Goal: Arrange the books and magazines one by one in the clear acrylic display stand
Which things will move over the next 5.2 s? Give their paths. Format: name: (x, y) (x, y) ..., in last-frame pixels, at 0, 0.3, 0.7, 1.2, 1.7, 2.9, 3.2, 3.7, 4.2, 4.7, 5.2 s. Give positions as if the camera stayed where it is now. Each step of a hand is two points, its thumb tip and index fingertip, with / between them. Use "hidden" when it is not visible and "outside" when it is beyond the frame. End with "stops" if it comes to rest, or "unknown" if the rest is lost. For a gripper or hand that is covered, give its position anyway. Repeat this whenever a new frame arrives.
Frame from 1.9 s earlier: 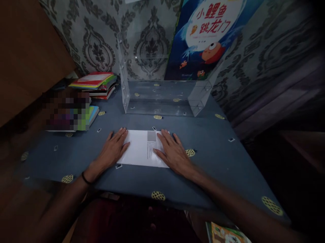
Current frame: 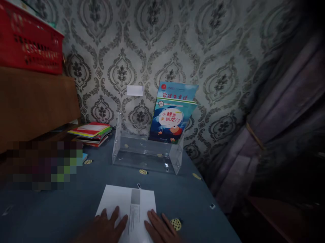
white Vatti manual booklet: (127, 213) (127, 214) (128, 210) (141, 199) (146, 206) (145, 206) stops
left hand: (109, 232)/(126, 217) (115, 238)/(129, 214) (115, 228)/(125, 209) (112, 206)/(122, 207) (134, 203)/(133, 205) (126, 183)/(132, 179) (127, 183)/(131, 179) (120, 196)/(131, 193) outside (128, 190)/(135, 182) (133, 193)/(138, 184)
right hand: outside/(144, 222) (142, 239)/(134, 217) (144, 228)/(127, 215) (154, 201)/(150, 200) (158, 193)/(153, 191) outside/(113, 238) (134, 217)/(128, 204) (142, 196)/(138, 182) (142, 195)/(139, 181) (130, 193)/(129, 176) (151, 189)/(145, 177)

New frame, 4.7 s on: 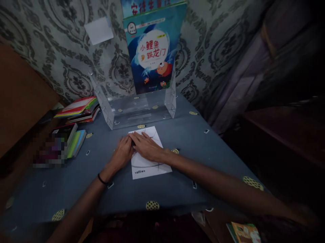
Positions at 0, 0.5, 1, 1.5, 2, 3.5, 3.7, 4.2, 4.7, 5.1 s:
white Vatti manual booklet: (148, 151) (148, 151) (148, 151) (148, 151) (148, 151) (148, 151) (148, 151) (149, 150) (146, 145) (145, 142)
left hand: (132, 144)/(136, 136) (136, 145)/(140, 138) (173, 202)/(182, 191) outside/(163, 225) outside (135, 139)/(132, 132) (131, 132)/(128, 129) (139, 139)/(139, 133) (136, 135)/(139, 131) (134, 132)/(136, 128)
right hand: (134, 146)/(129, 135) (152, 137)/(145, 130) (151, 136)/(146, 132) (150, 136)/(144, 132) (150, 136)/(145, 132) (154, 144)/(150, 133) (154, 144)/(151, 133) (155, 144)/(151, 131) (159, 96)/(157, 82) (155, 106)/(152, 105)

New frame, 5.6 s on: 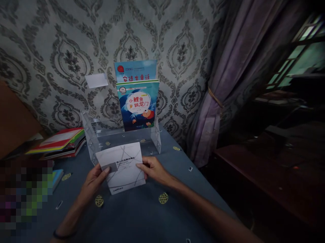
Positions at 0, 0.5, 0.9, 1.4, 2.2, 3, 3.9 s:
white Vatti manual booklet: (123, 168) (125, 155) (133, 127) (143, 118) (142, 125) stops
left hand: (111, 168)/(114, 162) (114, 165)/(107, 173) (120, 138)/(120, 140) (128, 128)/(130, 126) (128, 129)/(128, 128) (128, 129)/(129, 130) (128, 129)/(129, 131)
right hand: (136, 165)/(134, 169) (139, 158)/(138, 162) (149, 130)/(148, 130) (154, 120)/(154, 121) (155, 125)/(152, 123) (156, 124)/(154, 121) (156, 125)/(154, 120)

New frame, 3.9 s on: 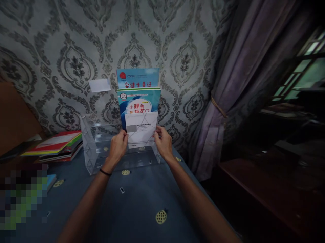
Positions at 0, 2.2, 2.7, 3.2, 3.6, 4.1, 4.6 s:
white Vatti manual booklet: (141, 130) (147, 142) stops
black book with pink edge: (14, 192) outside outside outside (109, 231) (129, 234) (127, 232)
left hand: (127, 135)/(128, 137) (23, 209)/(8, 195) outside/(17, 213) (94, 218)/(107, 200) (86, 221)/(90, 205) outside (128, 234)/(126, 212)
right hand: (156, 133)/(154, 127) (146, 145)/(158, 137) (142, 163)/(147, 150) (125, 184)/(122, 179) (126, 189)/(123, 181) (134, 182)/(129, 177) (122, 205)/(112, 199)

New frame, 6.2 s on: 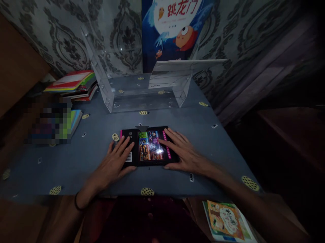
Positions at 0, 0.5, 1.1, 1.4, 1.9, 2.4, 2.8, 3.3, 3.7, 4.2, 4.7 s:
left hand: (135, 165)/(134, 143) (135, 158)/(135, 140) (131, 141)/(136, 136) (131, 142)/(132, 134) (116, 134)/(122, 126) (117, 135)/(122, 127) (121, 154)/(122, 129) unknown
right hand: (164, 166)/(157, 139) (156, 158)/(151, 137) (137, 150)/(132, 139) (138, 149)/(133, 137) (130, 147)/(124, 140) (122, 163)/(116, 161) (123, 163)/(116, 162) (125, 154)/(121, 145) (132, 145)/(131, 132) (167, 128)/(159, 123) (171, 123)/(162, 120)

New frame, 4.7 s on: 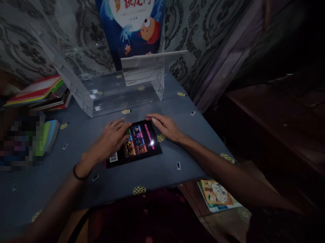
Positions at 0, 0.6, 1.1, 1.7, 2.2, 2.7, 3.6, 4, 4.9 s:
left hand: (129, 135)/(133, 126) (146, 143)/(158, 137) (144, 163)/(164, 157) (149, 169)/(158, 161) (140, 173)/(149, 166) (117, 178)/(129, 169) (112, 166)/(116, 154) (109, 167)/(124, 150) (118, 164)/(133, 148)
right hand: (152, 119)/(143, 116) (152, 118)/(144, 116) (151, 119)/(144, 118) (147, 139)/(142, 126) (153, 156)/(147, 134) (154, 155)/(146, 135) (150, 159)/(141, 140) (148, 159)/(140, 141) (147, 154)/(139, 148)

